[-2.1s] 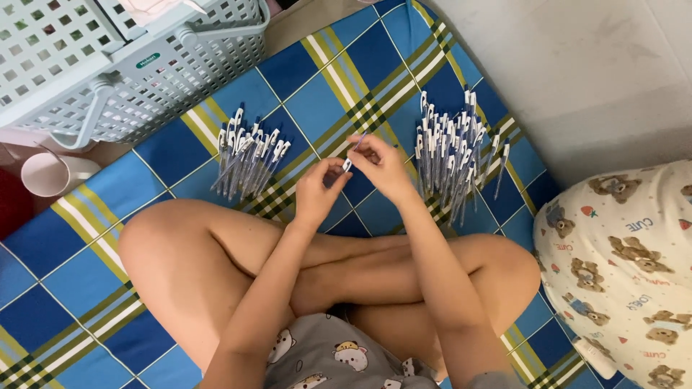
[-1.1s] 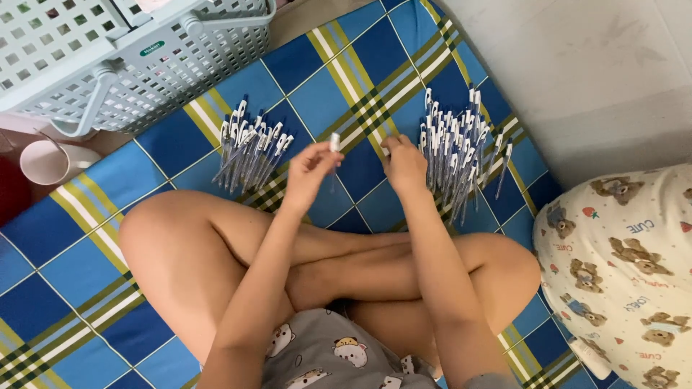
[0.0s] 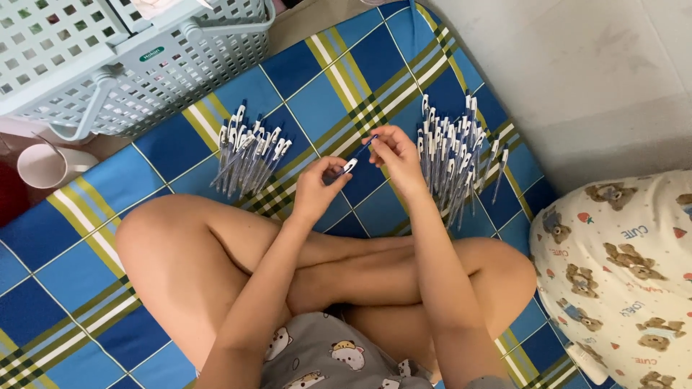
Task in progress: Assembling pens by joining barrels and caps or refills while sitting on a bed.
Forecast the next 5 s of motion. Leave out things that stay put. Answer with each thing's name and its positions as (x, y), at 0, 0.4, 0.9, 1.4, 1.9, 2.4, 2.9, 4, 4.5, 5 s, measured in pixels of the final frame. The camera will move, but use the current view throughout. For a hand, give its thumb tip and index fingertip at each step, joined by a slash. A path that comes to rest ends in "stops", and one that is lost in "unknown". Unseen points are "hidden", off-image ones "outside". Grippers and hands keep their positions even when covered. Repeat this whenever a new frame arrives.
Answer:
clear pen with white clip: (338, 175) (337, 174) (338, 174) (339, 174) (235, 147) hidden hidden hidden hidden hidden
blue ink refill: (363, 148) (361, 150) (358, 162) hidden hidden hidden hidden hidden hidden hidden
bunch of clear pens with white clips: (250, 155) (250, 155) (250, 155) (250, 155) (250, 155) (247, 159) (208, 157) stops
blue ink refill: hidden hidden hidden hidden hidden hidden hidden hidden (364, 165) (353, 156)
left hand: (350, 175)/(346, 164) (349, 175)/(345, 165) (347, 176)/(345, 167) (343, 176)/(345, 165) (243, 136)/(231, 131) (284, 141)/(258, 112) (243, 140)/(214, 113) (356, 191)/(354, 184) (358, 201)/(357, 188) (350, 188)/(341, 163)
right hand: (374, 139)/(370, 132) (371, 141)/(368, 136) (357, 157)/(360, 161) (355, 153)/(361, 182) (360, 160)/(361, 175) (387, 159)/(390, 155) (425, 167)/(431, 168) (348, 162)/(349, 165) (375, 144)/(365, 146) (411, 141)/(417, 137)

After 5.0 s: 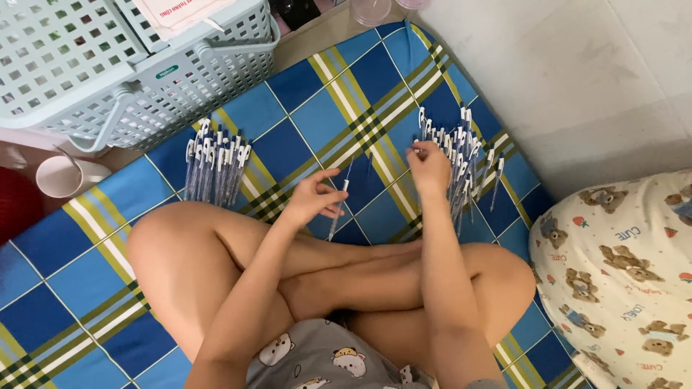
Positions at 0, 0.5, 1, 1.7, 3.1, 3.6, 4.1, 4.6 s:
clear pen with white clip: (338, 210) (331, 208) (331, 190) stops
clear pen with white clip: hidden (418, 177) (343, 183) (346, 201) (325, 172) stops
blue ink refill: hidden hidden hidden (372, 161) (353, 149) stops
clear pen with white clip: hidden hidden hidden hidden (406, 181) (350, 193) (358, 217) (355, 220)
blue ink refill: hidden hidden hidden hidden hidden hidden (382, 169) (372, 157)
left hand: (348, 195)/(340, 172) (342, 193)/(336, 174) (354, 188)/(349, 171) (352, 196)/(358, 192) (324, 172)/(313, 155) (354, 195)/(352, 191) (361, 219)/(364, 224) (356, 219)/(362, 224)
right hand: (407, 151)/(412, 147) (418, 161)/(421, 161) (350, 176)/(351, 162) (373, 148)/(372, 155) (406, 172)/(414, 153) (352, 160)/(356, 165) (398, 140)/(389, 148) (403, 127)/(396, 132)

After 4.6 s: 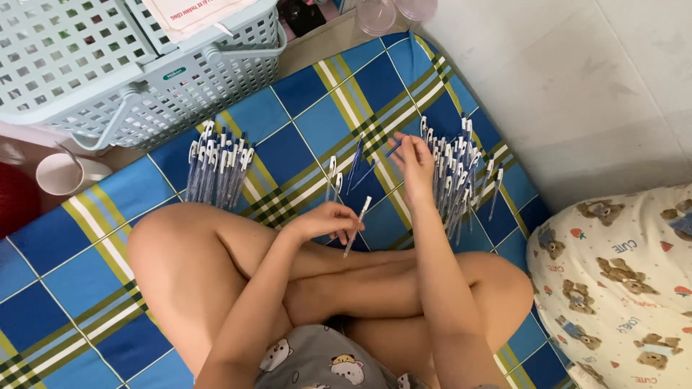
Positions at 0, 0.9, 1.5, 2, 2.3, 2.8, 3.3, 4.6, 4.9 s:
clear pen with white clip: (358, 226) (325, 173) (327, 166) (327, 166) (327, 166) (327, 166) hidden hidden hidden
clear pen with white clip: hidden (415, 172) (359, 191) (361, 205) (353, 190) (343, 185) (322, 175) stops
blue ink refill: hidden hidden hidden (420, 153) (385, 154) (361, 134) stops
clear pen with white clip: hidden hidden hidden hidden hidden hidden (417, 186) (352, 199) (347, 199)
left hand: (358, 225)/(364, 230) (324, 178)/(320, 167) (359, 204)/(358, 197) (359, 214)/(361, 211) (355, 200)/(346, 164) (339, 199)/(344, 164) (326, 180)/(321, 167) (352, 200)/(355, 173) (346, 203)/(354, 176)
right hand: (408, 135)/(400, 140) (409, 166)/(415, 163) (370, 156)/(371, 156) (449, 136)/(446, 137) (387, 151)/(393, 149) (438, 159)/(452, 148) (436, 153)/(450, 136) (392, 150)/(393, 150) (410, 151)/(410, 152)

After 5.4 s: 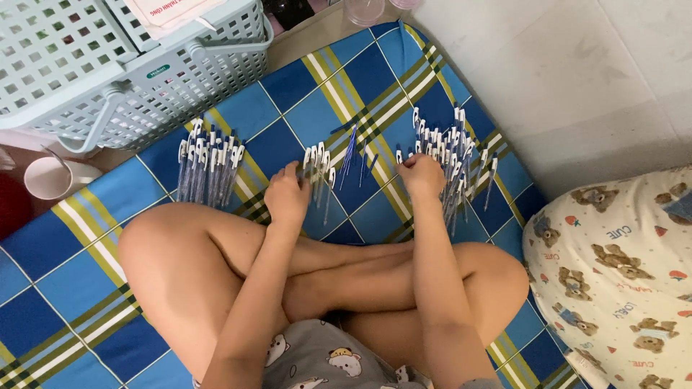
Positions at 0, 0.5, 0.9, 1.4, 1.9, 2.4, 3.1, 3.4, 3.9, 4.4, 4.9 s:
clear pen with white clip: (402, 171) (336, 191) (342, 195) (342, 196) (354, 201) (343, 177) stops
clear pen with white clip: hidden hidden hidden hidden hidden (408, 171) (352, 210) (353, 200) (353, 202) (312, 174) (311, 168)
left hand: (302, 179)/(294, 163) (345, 193)/(344, 187) (348, 202)/(347, 185) (345, 195)/(341, 166) (357, 198)/(349, 166) (345, 186)/(340, 162) (355, 209)/(354, 198) (357, 199)/(356, 183) (356, 199)/(358, 185) (315, 185)/(307, 166) (321, 186)/(324, 181)
right hand: (399, 167)/(405, 168) (345, 161)/(347, 165) (365, 151)/(358, 157) (381, 154)/(385, 156) (412, 168)/(417, 164) (404, 170)/(411, 159) (388, 145)/(378, 147) (394, 143)/(408, 137) (360, 239)/(361, 230) (351, 234)/(358, 229) (368, 196)/(379, 200)

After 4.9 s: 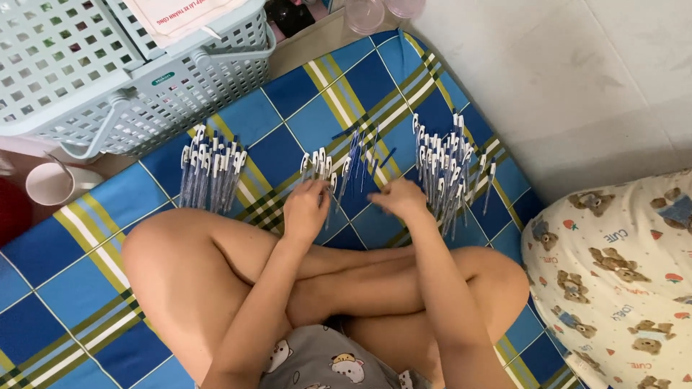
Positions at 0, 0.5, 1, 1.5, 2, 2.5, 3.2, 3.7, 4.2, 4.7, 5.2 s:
blue ink refill: hidden hidden hidden (362, 185) (366, 182) (385, 177) (386, 167) (374, 172) (391, 164) (392, 166) hidden
left hand: (324, 191)/(327, 186) (337, 197)/(336, 194) (340, 196)/(338, 179) (338, 198)/(336, 196) (340, 188)/(339, 191) (350, 192)/(352, 188) (349, 193)/(350, 188) (347, 190)/(349, 185) stops
right hand: (370, 200)/(381, 204) (372, 176)/(377, 176) (373, 187)/(379, 189) (362, 185)/(363, 185) (362, 175)/(360, 180) (401, 148)/(398, 149) (400, 148)/(396, 145) (372, 165)/(372, 162) (407, 147)/(401, 147) (392, 157)/(392, 151) (389, 176)/(382, 171)

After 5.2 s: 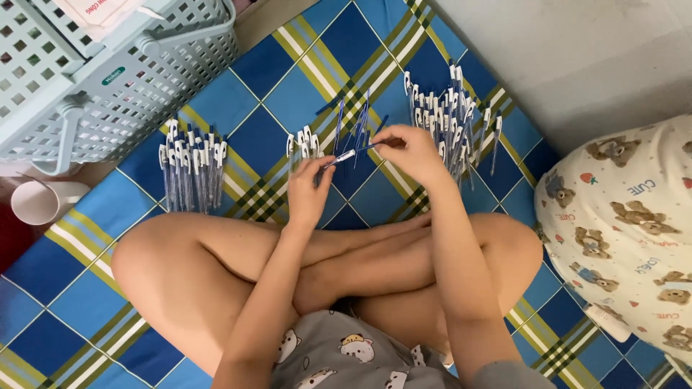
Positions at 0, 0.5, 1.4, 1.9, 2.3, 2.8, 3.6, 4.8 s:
clear pen with white clip: (290, 161) (290, 161) (290, 161) (290, 161) (290, 161) (290, 161) (299, 164) (316, 172)
clear pen with white clip: (332, 163) (331, 164) (321, 156) (227, 157) stops
blue ink refill: hidden hidden hidden hidden (353, 154) (358, 137) (362, 136) hidden
left hand: (332, 166)/(334, 158) (332, 167)/(336, 159) (320, 162)/(324, 154) (265, 156)/(224, 141) (331, 155)/(323, 154) (342, 166)/(338, 170) (307, 164)/(303, 153) (322, 172)/(323, 160)
right hand: (379, 147)/(372, 141) (376, 147)/(368, 142) (354, 137)/(358, 167) (360, 149)/(362, 155) (358, 151)/(358, 153) (356, 133)/(357, 139) (371, 124)/(378, 115) (347, 143)/(349, 141)

